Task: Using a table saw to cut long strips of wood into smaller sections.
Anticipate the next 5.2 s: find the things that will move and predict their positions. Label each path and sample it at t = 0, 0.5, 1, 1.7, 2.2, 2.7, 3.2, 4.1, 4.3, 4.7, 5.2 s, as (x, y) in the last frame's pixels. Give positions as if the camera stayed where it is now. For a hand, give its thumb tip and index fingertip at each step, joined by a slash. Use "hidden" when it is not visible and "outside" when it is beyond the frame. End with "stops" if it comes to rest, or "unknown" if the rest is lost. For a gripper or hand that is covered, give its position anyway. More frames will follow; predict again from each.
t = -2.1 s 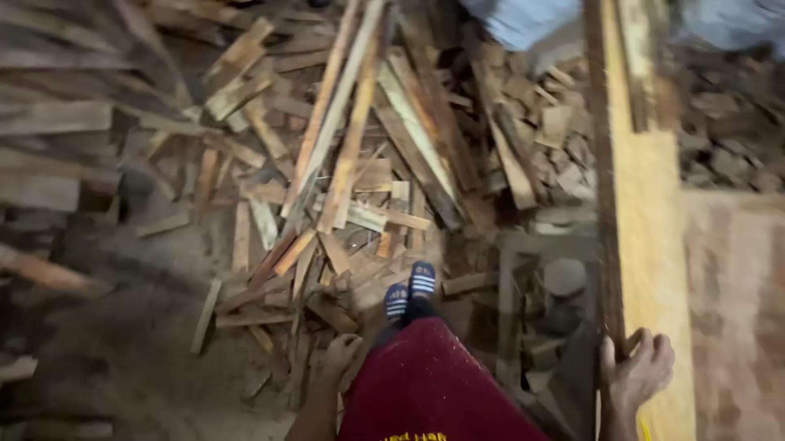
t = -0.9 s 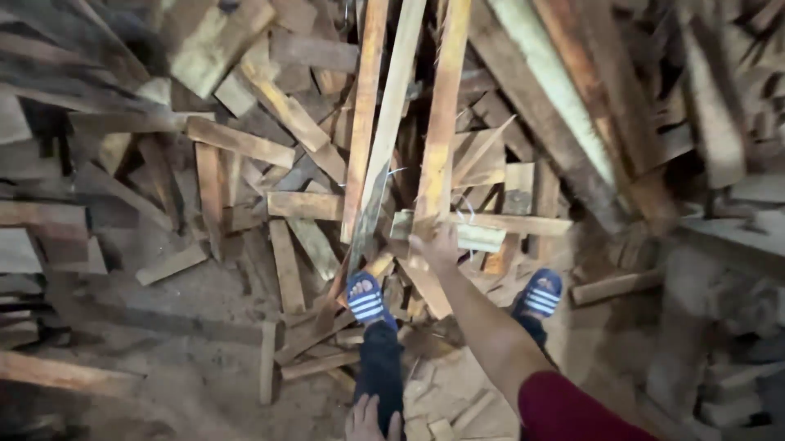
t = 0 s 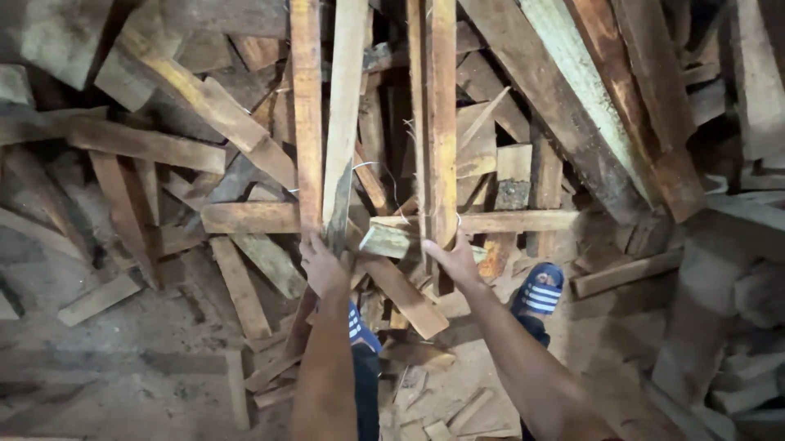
bundle of long wood strips: (392, 104) (430, 150) (442, 133) (673, 134) outside outside outside hidden hidden hidden hidden
left hand: (346, 253)/(309, 233) (436, 395)/(425, 391) (321, 205)/(296, 195) (532, 256)/(510, 253) (613, 350)/(606, 318) (527, 355)/(541, 355) (555, 338)/(617, 329) outside outside unknown
right hand: (426, 242)/(448, 221) (440, 235)/(430, 234) (471, 236)/(450, 235) (549, 277)/(528, 268) (598, 341)/(582, 325) (544, 437)/(581, 412) outside outside outside unknown

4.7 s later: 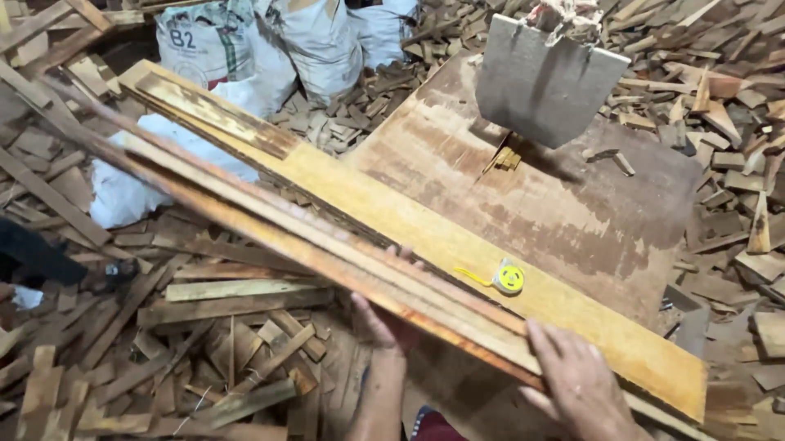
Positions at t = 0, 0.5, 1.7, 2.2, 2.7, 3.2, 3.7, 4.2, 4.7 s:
bundle of long wood strips: (331, 257) (383, 156) (412, 179) (411, 181) (410, 186) (413, 183) (411, 182) (389, 171) (351, 141)
left hand: (353, 297)/(389, 248) (395, 188)/(448, 167) (433, 215)/(446, 182) (431, 214)/(444, 184) (428, 218)/(444, 187) (435, 216)/(447, 187) (432, 219)/(445, 188) (416, 214)/(431, 188) (367, 176)/(382, 153)
right hand: (524, 391)/(529, 319) (514, 280)/(545, 227) (522, 253)/(540, 233) (586, 257)/(580, 248) (544, 301)/(558, 301) (566, 296)/(575, 288) (565, 287)/(578, 283) (476, 248)/(485, 213) (399, 197)/(423, 180)

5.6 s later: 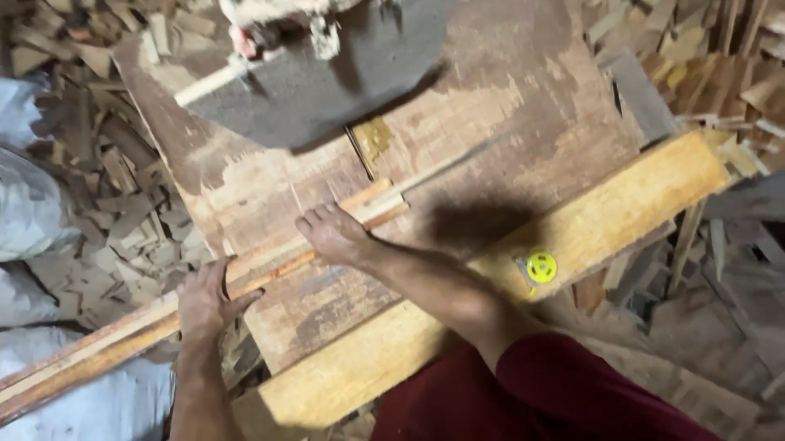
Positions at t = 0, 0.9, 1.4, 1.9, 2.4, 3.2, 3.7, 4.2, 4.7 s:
bundle of long wood strips: (196, 300) (187, 272) (183, 253) (159, 237) (164, 357) (336, 251) (340, 245) (362, 243) (391, 242)
short dark-mottled wooden board: hidden hidden hidden hidden hidden outside outside (279, 363) (392, 242)
left hand: (262, 292)/(232, 252) (250, 274)/(215, 234) (249, 259)/(210, 217) (235, 236)/(195, 199) (269, 319)/(238, 279) outside (287, 401)/(240, 358) (309, 378)/(260, 343) (443, 239)/(420, 192)
right hand: (318, 265)/(305, 221) (305, 244)/(296, 196) (300, 220)/(287, 176) (282, 197)/(260, 148) (321, 270)/(305, 237) (480, 194)/(471, 149) (489, 192)/(481, 145) (513, 190)/(508, 144) (517, 196)/(511, 147)

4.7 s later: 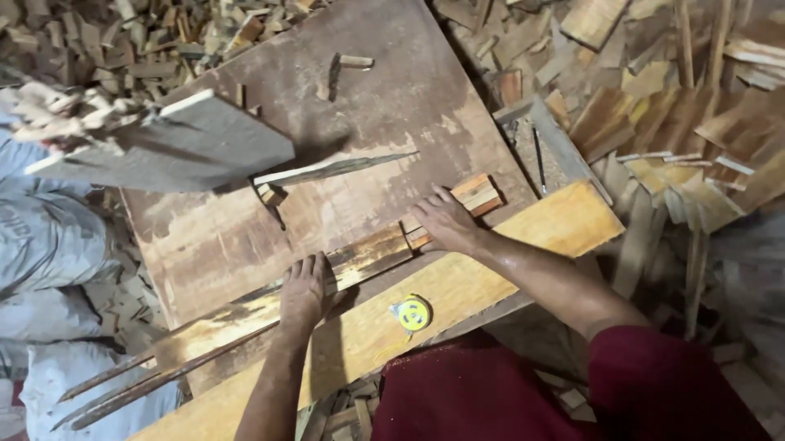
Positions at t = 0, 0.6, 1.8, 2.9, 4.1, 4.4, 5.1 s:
bundle of long wood strips: (288, 300) (309, 283) (327, 285) (296, 283) (259, 309) (255, 307) (261, 302)
short dark-mottled wooden board: (288, 300) (282, 300) (388, 249) (381, 229) (350, 251) (350, 249) (368, 237)
left hand: (344, 295)/(320, 253) (354, 281)/(326, 244) (444, 247)/(414, 204) (443, 226)/(414, 183) (311, 302)/(272, 261) (311, 300)/(276, 267) (311, 293)/(275, 257)
right hand: (424, 251)/(411, 206) (484, 220)/(476, 171) (505, 216)/(496, 174) (477, 184)/(489, 161) (449, 222)/(437, 174) (446, 220)/(436, 174) (472, 171)/(489, 160)

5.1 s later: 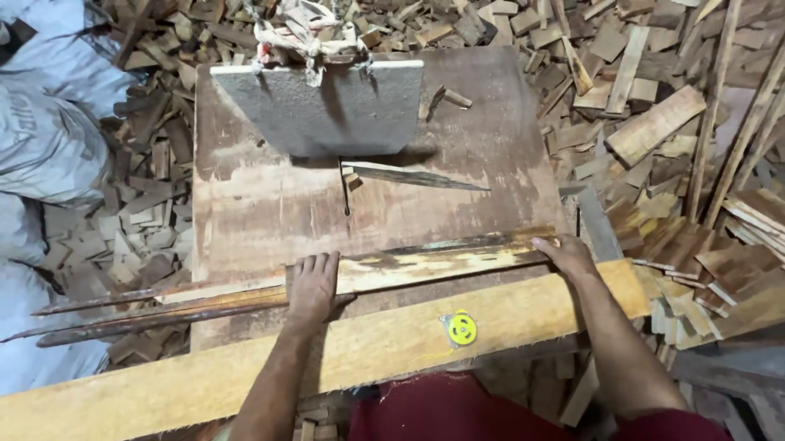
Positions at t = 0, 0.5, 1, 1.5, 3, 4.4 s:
bundle of long wood strips: (294, 288) (299, 286) (287, 290) (292, 297) (349, 234) (349, 200)
short dark-mottled wooden board: (423, 263) (428, 267) (413, 273) (417, 277) (467, 213) (465, 178)
left hand: (355, 297)/(334, 249) (349, 304)/(330, 255) (349, 304)/(329, 254) (260, 327)/(231, 273) (322, 259)/(299, 220) (324, 227)/(300, 189)
right hand: (534, 240)/(544, 236) (536, 244)/(570, 250) (356, 308)/(359, 251) (359, 306)/(366, 261) (417, 243)/(421, 198) (414, 211)/(422, 168)

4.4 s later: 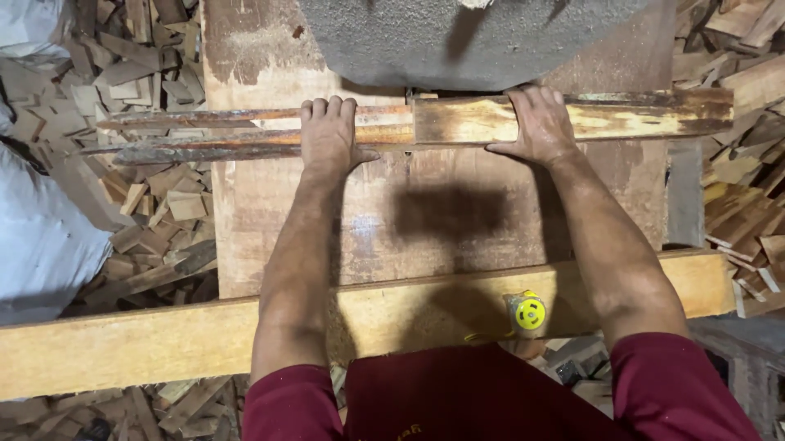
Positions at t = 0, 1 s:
bundle of long wood strips: (411, 126) (407, 99)
short dark-mottled wooden board: (570, 118) (568, 90)
left hand: (378, 160)/(348, 104) (372, 131)/(338, 70)
right hand: (489, 150)/(511, 91) (485, 123)/(509, 58)

